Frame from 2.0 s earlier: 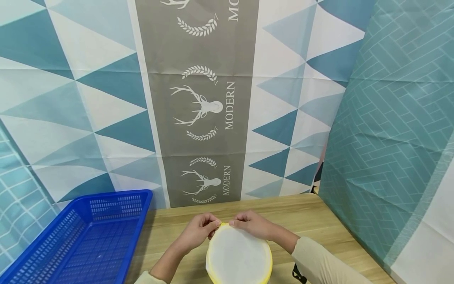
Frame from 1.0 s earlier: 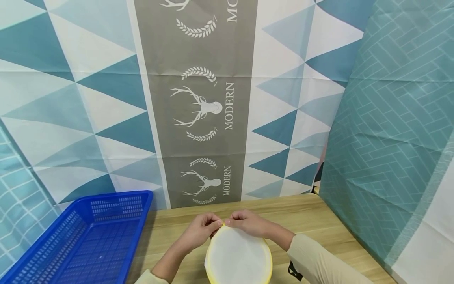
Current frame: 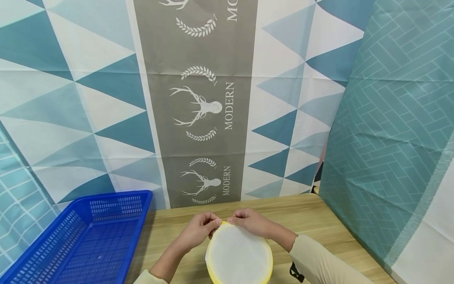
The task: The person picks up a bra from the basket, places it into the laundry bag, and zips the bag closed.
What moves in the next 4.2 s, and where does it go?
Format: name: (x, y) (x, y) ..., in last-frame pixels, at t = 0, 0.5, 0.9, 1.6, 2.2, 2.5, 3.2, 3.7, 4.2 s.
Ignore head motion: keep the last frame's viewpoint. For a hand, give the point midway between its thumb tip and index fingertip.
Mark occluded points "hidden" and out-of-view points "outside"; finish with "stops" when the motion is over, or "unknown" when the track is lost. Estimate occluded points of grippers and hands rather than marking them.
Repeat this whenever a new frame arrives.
white mesh laundry bag with yellow trim: (239, 256) (237, 254) (232, 252) (231, 252) stops

